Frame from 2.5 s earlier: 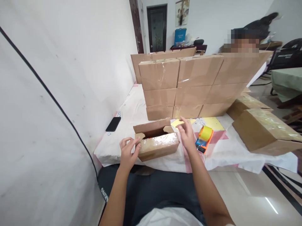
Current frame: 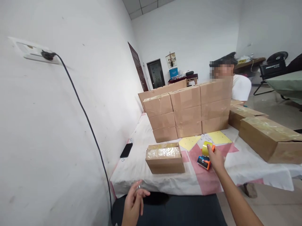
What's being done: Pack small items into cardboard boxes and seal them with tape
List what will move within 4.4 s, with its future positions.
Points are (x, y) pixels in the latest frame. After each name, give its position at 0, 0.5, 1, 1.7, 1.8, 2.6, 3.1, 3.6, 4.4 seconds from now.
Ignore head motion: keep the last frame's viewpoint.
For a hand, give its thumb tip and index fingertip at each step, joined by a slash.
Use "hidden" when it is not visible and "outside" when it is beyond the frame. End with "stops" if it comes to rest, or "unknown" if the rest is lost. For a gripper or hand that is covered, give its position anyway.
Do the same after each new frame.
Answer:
taped cardboard box: (165, 158) (165, 158) (164, 157) (162, 162) (162, 162) (160, 154) (158, 158) stops
yellow sticker sheet: (219, 137) (219, 137) (219, 137) (212, 136) (211, 133) (205, 135) (205, 135) (205, 135) (214, 136)
left hand: (140, 188)/(142, 180) (179, 180)/(181, 182) (159, 160)/(160, 155) (169, 171)/(171, 167) (169, 171)/(171, 167) (164, 162)/(166, 157) (157, 165)/(159, 163) stops
right hand: (207, 144)/(210, 149) (178, 175)/(178, 180) (163, 147)/(164, 148) (210, 138)/(210, 137) (209, 139)/(209, 139) (194, 151)/(199, 157) (177, 168)/(179, 171) (182, 165)/(183, 169) (216, 131)/(220, 136)

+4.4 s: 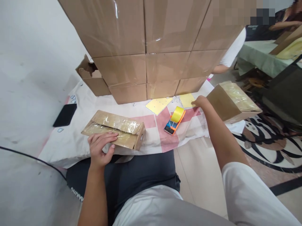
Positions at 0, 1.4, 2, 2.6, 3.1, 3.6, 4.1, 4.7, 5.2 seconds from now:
taped cardboard box: (115, 131) (219, 89) stops
cardboard box with torn flaps: (93, 78) (93, 78) (86, 71) (75, 106) (55, 170) (97, 150) (108, 153) (107, 154) (103, 146)
pink wet wipes pack: hidden hidden (110, 80) (90, 87) (63, 96) (79, 164) (105, 145) (107, 143) (65, 138)
left hand: (115, 143)/(117, 140) (112, 144)/(114, 144) (102, 78)/(95, 70) unknown
right hand: (192, 95)/(193, 101) (199, 93)/(221, 79) (105, 94)/(107, 90) (108, 77)/(113, 71) (55, 94)/(64, 82) (93, 164)/(64, 154) (111, 150)/(104, 141) (114, 146)/(110, 136) (94, 144)/(40, 124)

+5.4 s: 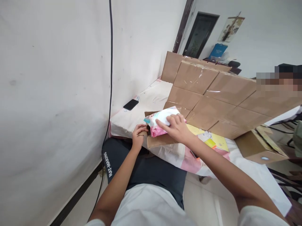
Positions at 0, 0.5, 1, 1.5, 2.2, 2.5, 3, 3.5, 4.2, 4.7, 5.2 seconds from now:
cardboard box with torn flaps: (160, 133) (165, 127) (168, 128) (168, 132) (171, 141) (172, 143) (169, 151) (170, 144) (170, 146) (170, 148) (172, 138)
pink wet wipes pack: (163, 121) (160, 128) (163, 130) (164, 131) (164, 137) (165, 139) (165, 145) (165, 143) (165, 146) (167, 146) (169, 140)
left hand: (144, 134)/(148, 131) (147, 132)/(152, 129) (148, 130)/(153, 127) (146, 131)/(150, 129) (146, 140)/(152, 136) (148, 140)/(153, 137) (146, 144)/(152, 142) (148, 142)/(154, 138) (146, 141)/(156, 139) (174, 169)/(171, 147) (176, 154)/(172, 138)
right hand: (168, 125)/(157, 120) (164, 131)/(157, 125) (161, 129)/(161, 129) (160, 127)/(156, 123) (164, 143)/(161, 131) (168, 145)/(166, 135) (168, 153)/(166, 153) (171, 142)/(168, 138) (172, 145)/(171, 147) (176, 151)/(173, 151) (177, 143)/(175, 144)

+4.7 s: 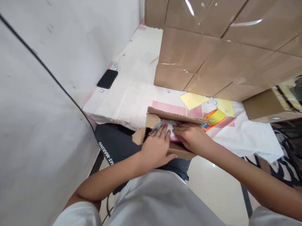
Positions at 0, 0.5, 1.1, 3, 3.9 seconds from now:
orange and blue tape dispenser: (214, 119) (214, 119) (214, 119) (212, 146) hidden
cardboard box with torn flaps: (170, 133) (169, 124) (173, 120) (170, 112) (170, 112)
pink wet wipes pack: (166, 131) (167, 123) (173, 117) hidden hidden
left hand: (176, 156)/(171, 131) (178, 140)/(171, 120) (156, 133)/(158, 115) (210, 158)/(209, 160) (205, 159)/(195, 162)
right hand: (178, 136)/(173, 134) (178, 127)/(175, 127) (193, 117)/(200, 102) (231, 155)/(215, 145) unknown

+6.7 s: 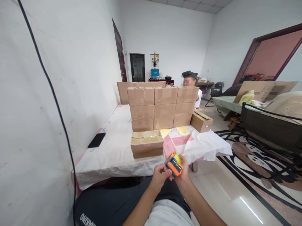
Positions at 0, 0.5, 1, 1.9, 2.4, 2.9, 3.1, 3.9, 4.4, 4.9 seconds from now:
orange and blue tape dispenser: (174, 164) (187, 155) (179, 136) (176, 138) stops
left hand: (171, 170)/(167, 177) (159, 163)/(155, 172) (155, 163)/(153, 169) (160, 163)/(158, 166) (147, 159)/(146, 160) (147, 160)/(146, 161) (149, 160)/(149, 161) (150, 147)/(150, 143) (151, 149)/(153, 143) (153, 150)/(153, 145)

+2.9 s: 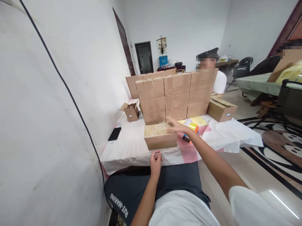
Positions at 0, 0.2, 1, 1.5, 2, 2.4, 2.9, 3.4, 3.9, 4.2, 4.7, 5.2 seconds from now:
cardboard box with torn flaps: (160, 136) (160, 136) (160, 137) (160, 136) (161, 138) (161, 140) (194, 141) (226, 117) (215, 113) stops
small open cardboard box: (131, 111) (131, 111) (131, 111) (131, 111) (131, 111) (131, 111) (131, 111) (131, 111) (131, 111) (131, 111) (129, 106) (121, 121)
green and white tube: hidden hidden hidden hidden hidden hidden hidden hidden hidden (139, 112) (142, 115) (139, 133)
left hand: (161, 153)/(161, 153) (163, 153)/(163, 154) (163, 140)/(163, 136) (165, 142)/(167, 136) (167, 143)/(166, 138) (159, 142)/(154, 138) (150, 147)/(147, 142) (152, 149)/(152, 147) (133, 127)/(130, 126) (133, 112)/(122, 112) (133, 107)/(130, 102) (110, 128)/(111, 128)
right hand: (166, 129)/(166, 117) (168, 140)/(165, 123) (165, 141)/(162, 136) (169, 129)/(169, 120) (169, 128)/(169, 125) (172, 146)/(175, 128) (208, 148)/(218, 134) (224, 122)/(241, 115) (164, 113)/(163, 110) (135, 120)/(134, 118) (137, 114)/(138, 112) (141, 137)/(137, 129)

